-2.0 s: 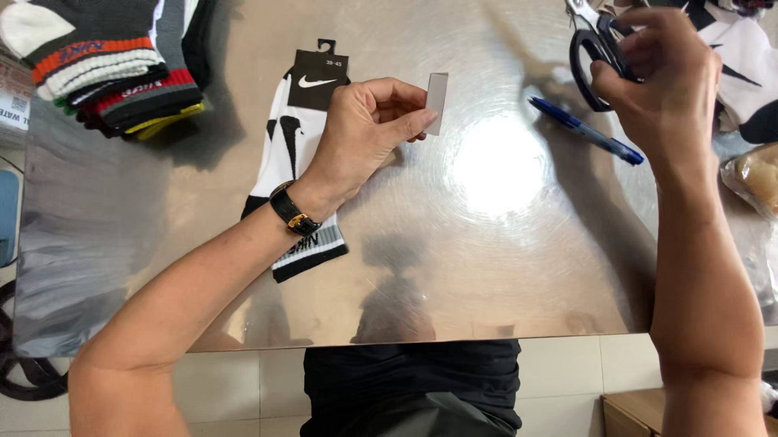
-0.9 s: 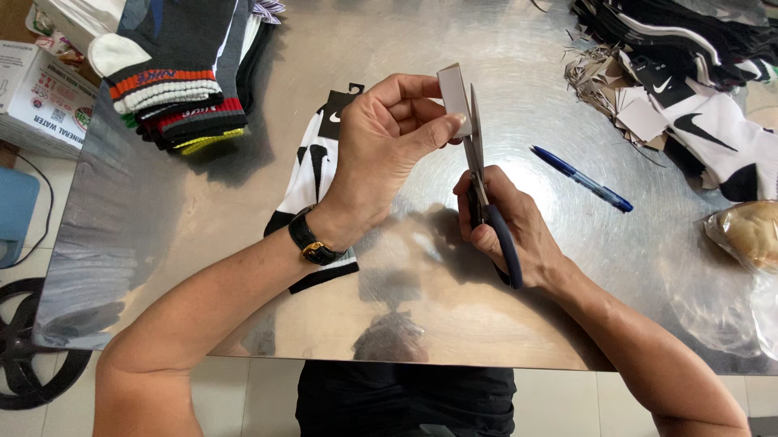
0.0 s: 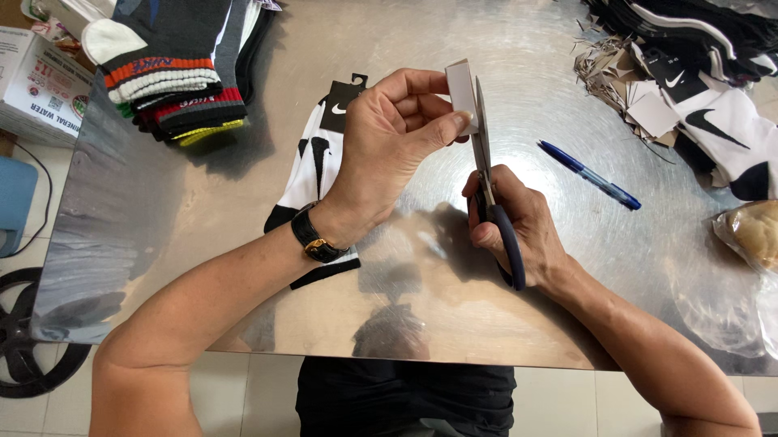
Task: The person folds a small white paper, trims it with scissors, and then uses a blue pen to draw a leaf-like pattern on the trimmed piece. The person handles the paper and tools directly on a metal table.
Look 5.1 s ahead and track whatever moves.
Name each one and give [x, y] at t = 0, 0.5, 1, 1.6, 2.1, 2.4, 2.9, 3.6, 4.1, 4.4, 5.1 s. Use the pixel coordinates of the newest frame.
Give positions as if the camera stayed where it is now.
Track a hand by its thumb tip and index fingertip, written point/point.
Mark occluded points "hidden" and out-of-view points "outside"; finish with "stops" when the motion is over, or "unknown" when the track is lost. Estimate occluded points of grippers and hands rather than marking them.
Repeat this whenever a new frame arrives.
small folded white paper: [462, 96] [457, 100] [467, 117] [468, 124] [472, 171] [456, 133] [461, 134] [459, 138] [460, 137] [453, 131] [469, 136]
scissors with dark handles: [487, 188] [483, 189] [487, 187] [487, 183] [562, 154] [503, 184] [495, 191] [493, 195] [492, 195] [500, 185] [512, 177]
left hand: [460, 121]/[458, 87] [455, 121]/[454, 92] [465, 138]/[466, 117] [466, 146]/[467, 128] [476, 181]/[473, 173] [458, 144]/[448, 144] [459, 142]/[453, 143] [459, 146]/[453, 145] [459, 146]/[454, 144] [456, 141]/[450, 141] [452, 155]/[475, 138]
right hand: [477, 231]/[470, 200] [469, 223]/[466, 204] [480, 225]/[467, 204] [470, 208]/[471, 204] [499, 186]/[525, 157] [522, 212]/[469, 186] [497, 226]/[464, 198] [487, 226]/[468, 203] [487, 223]/[467, 210] [498, 213]/[474, 201] [510, 218]/[493, 193]

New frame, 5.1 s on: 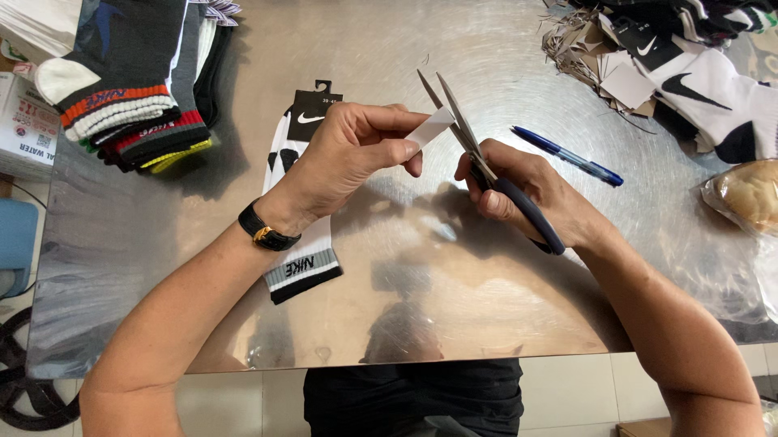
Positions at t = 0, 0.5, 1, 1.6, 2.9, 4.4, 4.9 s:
small folded white paper: [429, 129] [429, 132] [430, 136] [427, 135] outside hidden [676, 197]
scissors with dark handles: [480, 164] [481, 168] [483, 171] [481, 171] [628, 63] [763, 88] [745, 94]
left hand: [415, 150]/[437, 129] [415, 154]/[436, 138] [415, 154]/[435, 142] [409, 150]/[429, 140] outside [533, 192]/[555, 176] [721, 178]/[699, 174]
right hand: [479, 207]/[466, 182] [478, 211]/[470, 188] [483, 207]/[478, 198] [484, 200]/[476, 200] [640, 92]/[579, 89] outside/[760, 45] unknown

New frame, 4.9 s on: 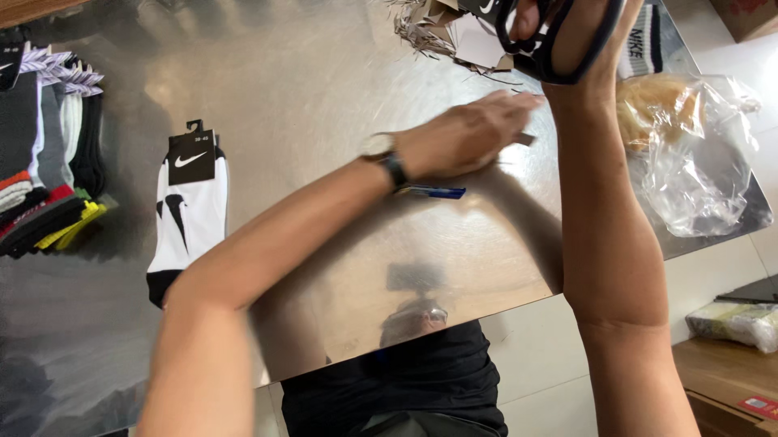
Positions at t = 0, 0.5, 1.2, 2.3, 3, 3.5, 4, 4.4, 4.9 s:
small folded white paper: [523, 138] [399, 212] hidden [279, 101] [281, 84] [277, 84] [277, 85] stops
scissors with dark handles: [522, 28] [510, 38] [414, 48] [349, 97] [310, 137] [313, 139] stops
blue pen: [419, 189] [405, 187] [494, 70] stops
left hand: [545, 110]/[539, 111] [417, 204]/[408, 208] [269, 391]/[296, 354] [281, 111]/[293, 95] [274, 104]/[281, 90] [272, 102]/[278, 88] [272, 103]/[282, 91] stops

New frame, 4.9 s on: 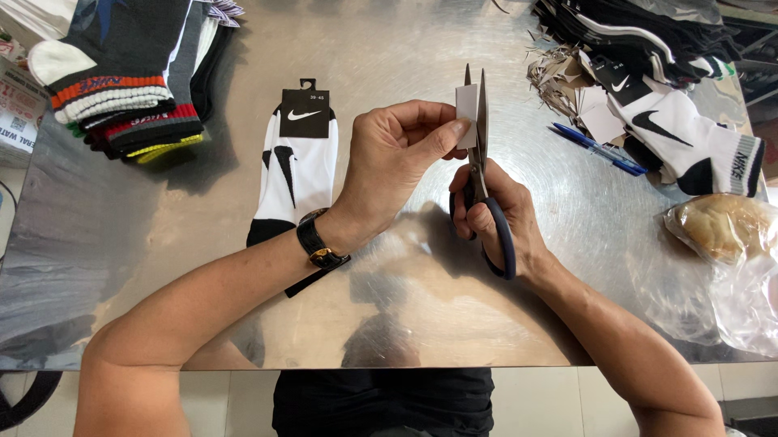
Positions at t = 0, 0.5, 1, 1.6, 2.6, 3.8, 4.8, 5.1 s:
small folded white paper: [467, 117] [463, 115] [459, 114] [454, 114] [448, 112] [518, 103] [484, 129] [479, 110]
scissors with dark handles: [478, 177] [478, 177] [479, 175] [481, 173] [494, 166] [583, 108] [541, 144] [495, 169]
left hand: [456, 128]/[465, 121] [454, 127]/[462, 120] [451, 125]/[459, 119] [447, 121]/[452, 116] [440, 118]/[447, 109] [555, 78]/[550, 85] [476, 139]/[485, 123] [473, 124]/[478, 103]
right hand: [476, 210]/[452, 191] [476, 208]/[455, 193] [479, 202]/[458, 196] [479, 199]/[464, 195] [485, 189]/[485, 193] [621, 94]/[550, 115] [542, 160]/[505, 146] [499, 200]/[465, 176]

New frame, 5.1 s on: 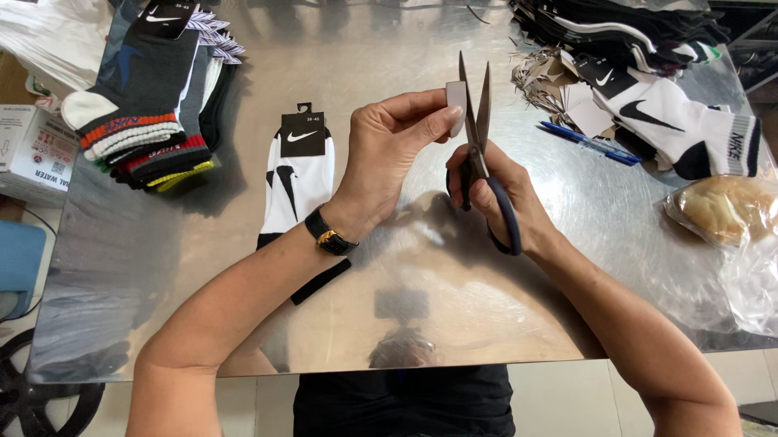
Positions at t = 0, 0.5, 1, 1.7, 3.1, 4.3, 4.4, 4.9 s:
small folded white paper: [456, 106] [456, 107] [457, 108] [461, 111] [469, 147] [451, 113] stops
scissors with dark handles: [477, 160] [475, 165] [474, 165] [478, 167] [540, 139] [479, 163] stops
left hand: [451, 120]/[456, 99] [453, 118]/[454, 104] [452, 117]/[455, 105] [456, 120]/[460, 105] [471, 156]/[479, 148] [451, 119]/[458, 121] stops
right hand: [479, 187]/[452, 170] [468, 190]/[454, 178] [464, 188]/[455, 180] [467, 189]/[460, 184] [493, 154]/[510, 133] [478, 189]/[450, 163] [476, 188]/[452, 173] [473, 192]/[454, 175]

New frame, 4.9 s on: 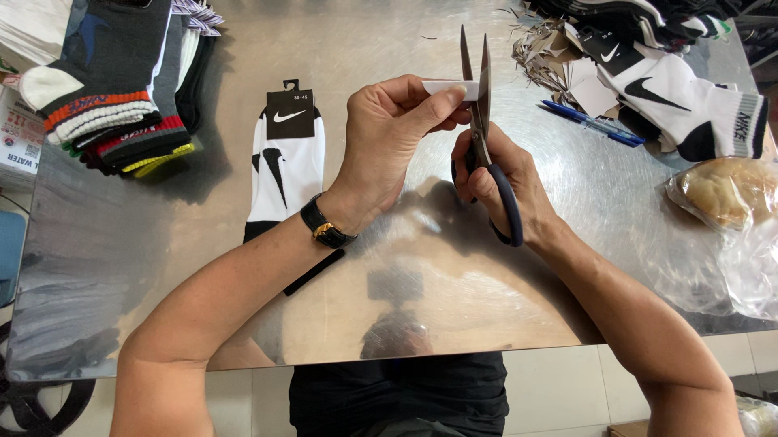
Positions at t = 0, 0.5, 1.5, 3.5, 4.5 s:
small folded white paper: [451, 90] [452, 87] [445, 85] [396, 202] [400, 204]
scissors with dark handles: [480, 144] [483, 145] [492, 145] [500, 182] [500, 182]
blue pen: [591, 123] [591, 123] [591, 123] [591, 123] [510, 159]
left hand: [454, 97]/[458, 99] [451, 95]/[462, 92] [445, 91]/[453, 89] [390, 209]/[399, 195] [388, 213]/[393, 203]
right hand: [475, 175]/[453, 156] [480, 172]/[463, 166] [489, 176]/[483, 170] [410, 40]/[435, 11] [530, 198]/[525, 198]

